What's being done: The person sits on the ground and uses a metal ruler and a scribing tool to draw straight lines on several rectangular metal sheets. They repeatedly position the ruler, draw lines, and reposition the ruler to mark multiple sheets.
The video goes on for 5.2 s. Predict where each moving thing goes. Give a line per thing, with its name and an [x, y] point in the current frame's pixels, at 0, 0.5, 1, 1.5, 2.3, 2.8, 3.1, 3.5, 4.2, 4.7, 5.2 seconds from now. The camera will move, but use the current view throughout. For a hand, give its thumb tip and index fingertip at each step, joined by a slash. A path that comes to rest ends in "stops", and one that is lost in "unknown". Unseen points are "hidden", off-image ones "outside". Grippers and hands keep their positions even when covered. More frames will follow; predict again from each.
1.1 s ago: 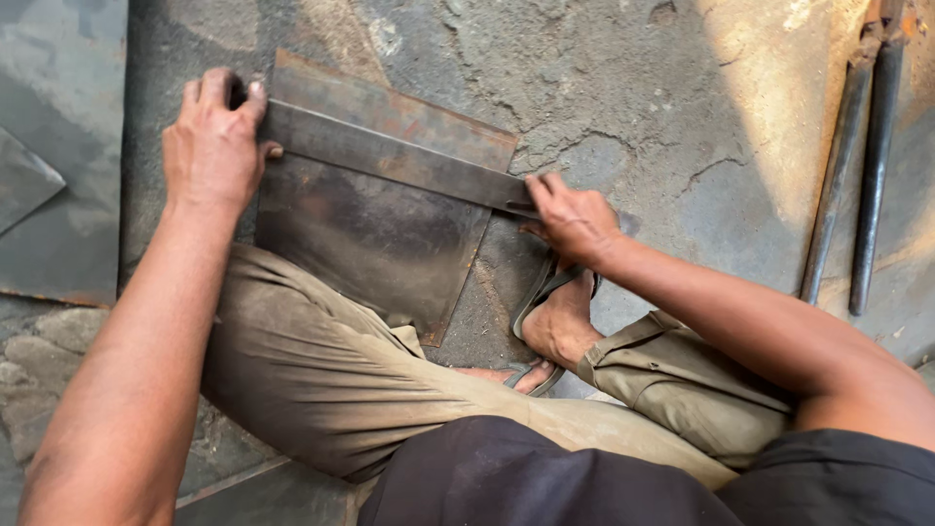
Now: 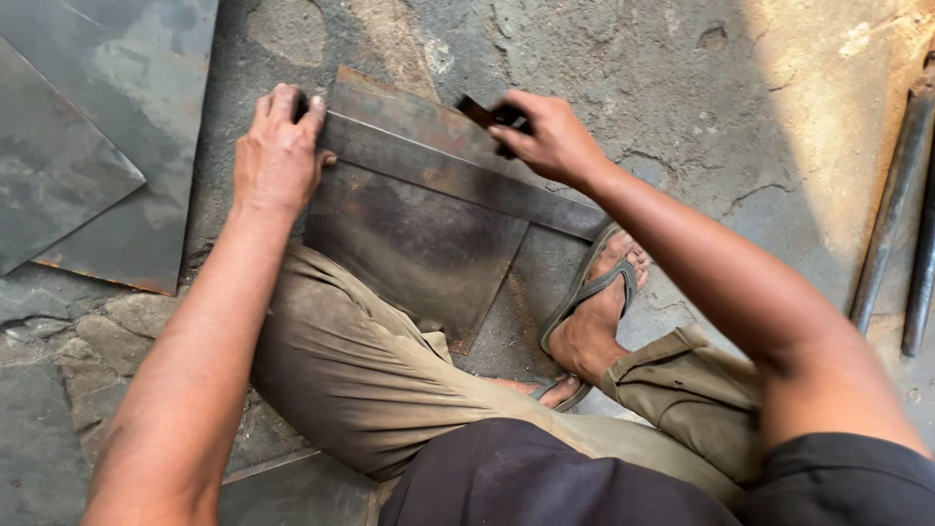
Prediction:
long steel ruler: [460, 178] [453, 178] [450, 176] [460, 181] [698, 39] [882, 189] [797, 184] [755, 164] [830, 199] [731, 188] [532, 176]
small dark and yellow scribing tool: [485, 117] [411, 105] hidden hidden hidden hidden [842, 221] [790, 215] [849, 255] [779, 245] [576, 181]
rust-edged rectangular metal sheet: [421, 212] [421, 212] [421, 212] [421, 212] [421, 212] [421, 212] [421, 212] [412, 205] [486, 24] [570, 72] [570, 72]
left hand: [330, 158]/[319, 99] [321, 143]/[324, 96] [333, 160]/[324, 104] [320, 158]/[314, 108] outside outside [370, 154]/[301, 127] [337, 156]/[257, 150] outside outside [366, 151]/[356, 86]
right hand: [495, 133]/[496, 123] [423, 120]/[416, 94] [559, 193]/[510, 163] [589, 201]/[550, 183] [769, 51]/[770, 50] [925, 218]/[915, 213] [819, 208]/[817, 213] [769, 200]/[762, 206] [830, 231]/[829, 235] [758, 228]/[753, 239] [574, 184]/[584, 170]

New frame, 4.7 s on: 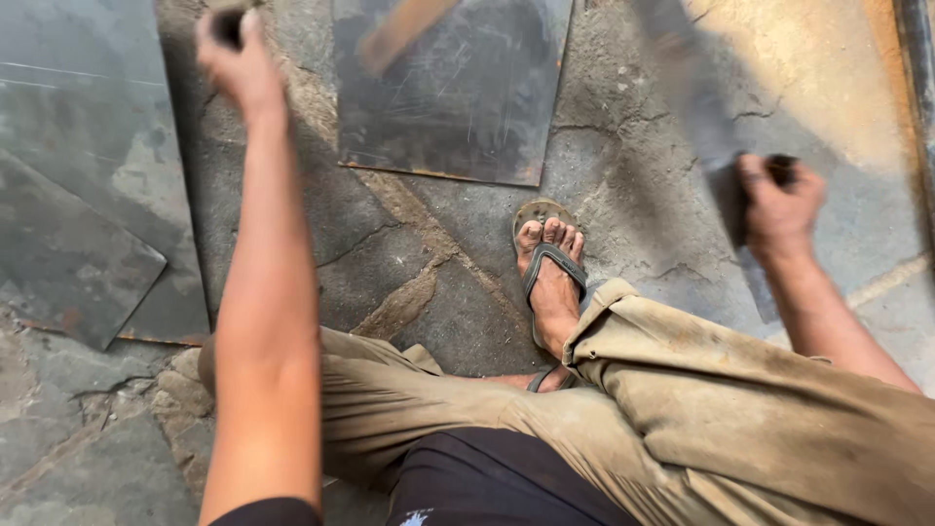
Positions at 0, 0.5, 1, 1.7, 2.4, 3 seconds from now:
long steel ruler: [706, 124] [488, 172] [484, 175] [462, 180] stops
small dark and yellow scribing tool: [780, 169] [534, 165] [599, 186] [585, 203] [580, 208] [588, 214]
left hand: outside [335, 192]/[308, 142] [333, 187]/[321, 136] [332, 190]/[326, 141] stops
right hand: [748, 158]/[750, 171] [533, 168]/[539, 152] [598, 211]/[597, 158] [590, 211]/[586, 170] [590, 207]/[587, 171] [592, 214]/[590, 173]

